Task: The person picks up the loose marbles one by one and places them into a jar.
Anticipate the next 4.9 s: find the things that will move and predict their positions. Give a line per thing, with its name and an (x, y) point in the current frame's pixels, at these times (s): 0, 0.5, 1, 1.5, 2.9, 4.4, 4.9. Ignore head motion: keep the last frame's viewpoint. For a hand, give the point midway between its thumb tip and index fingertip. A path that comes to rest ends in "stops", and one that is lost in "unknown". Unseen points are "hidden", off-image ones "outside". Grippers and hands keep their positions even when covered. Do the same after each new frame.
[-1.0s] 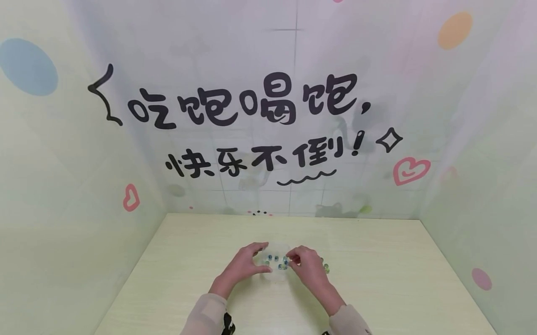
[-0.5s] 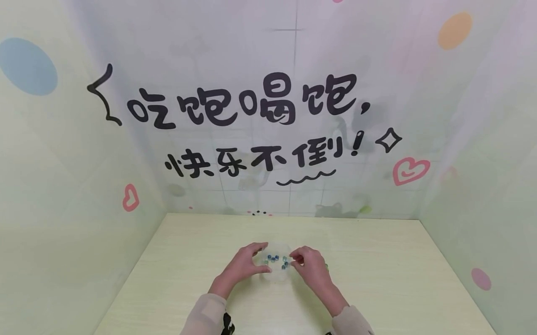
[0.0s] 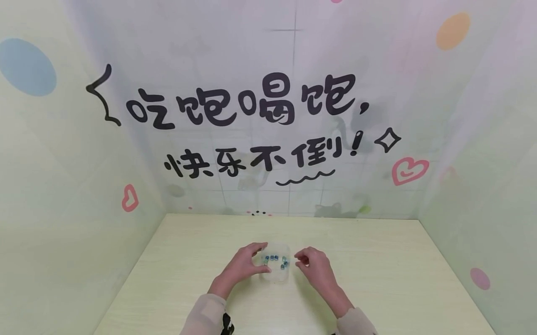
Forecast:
right hand: (288, 260) (296, 262) (304, 263) (308, 266) (313, 277) (311, 276) (310, 273)

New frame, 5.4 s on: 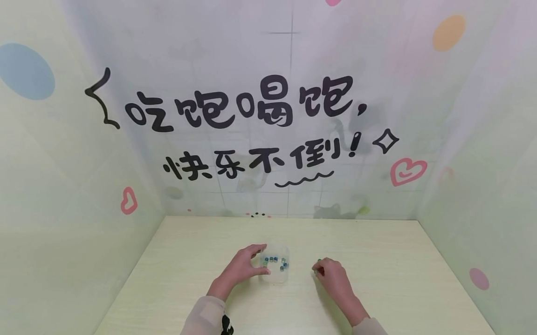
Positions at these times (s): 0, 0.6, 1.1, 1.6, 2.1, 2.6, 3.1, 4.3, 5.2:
green glass marble: (314, 270) (311, 268) (306, 265) (300, 263) (295, 262) (291, 262) (287, 262) hidden hidden
right hand: (307, 272) (304, 269) (299, 266) (293, 265) (288, 263) (284, 263) (280, 265) (280, 265) (289, 264)

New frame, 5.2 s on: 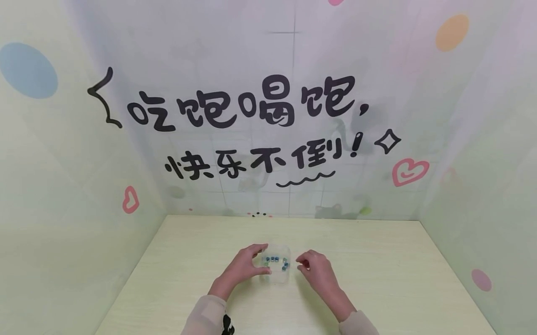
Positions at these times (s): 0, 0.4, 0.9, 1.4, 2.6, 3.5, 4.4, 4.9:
right hand: (290, 264) (295, 264) (299, 265) (306, 267) (317, 262) (319, 270) stops

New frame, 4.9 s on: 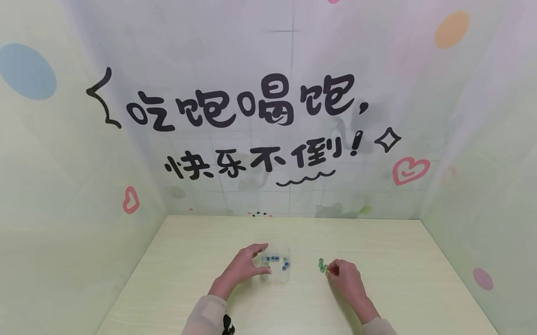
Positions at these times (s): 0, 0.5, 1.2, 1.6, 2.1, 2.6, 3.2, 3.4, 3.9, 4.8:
yellow-green glass marble: (327, 271) (327, 269) (321, 263) (314, 261) (301, 259) (293, 262) (289, 262) (289, 262) hidden hidden
right hand: (322, 272) (320, 269) (313, 264) (306, 261) (294, 260) (285, 262) (281, 263) (281, 263) (283, 263) (292, 262)

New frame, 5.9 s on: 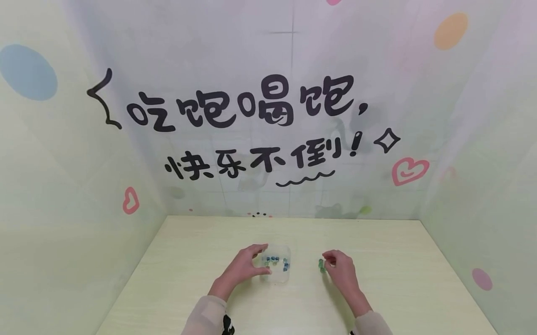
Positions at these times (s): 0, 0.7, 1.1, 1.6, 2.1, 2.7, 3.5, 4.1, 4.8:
green glass marble: (326, 266) (326, 266) (326, 266) (326, 265) (326, 265) (325, 263) (313, 261) (305, 258) (295, 259)
right hand: (317, 259) (319, 264) (319, 266) (319, 267) (320, 266) (318, 264) (305, 261) (297, 258) (288, 259)

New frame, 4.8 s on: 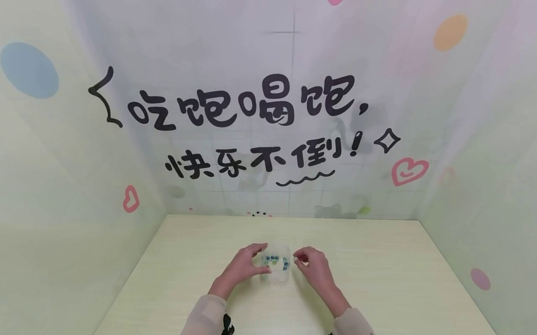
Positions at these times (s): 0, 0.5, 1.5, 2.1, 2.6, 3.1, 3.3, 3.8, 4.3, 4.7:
right hand: (288, 258) (284, 260) (280, 261) (282, 261) (287, 260) (292, 261) (294, 261) (300, 260) (307, 260) (310, 264)

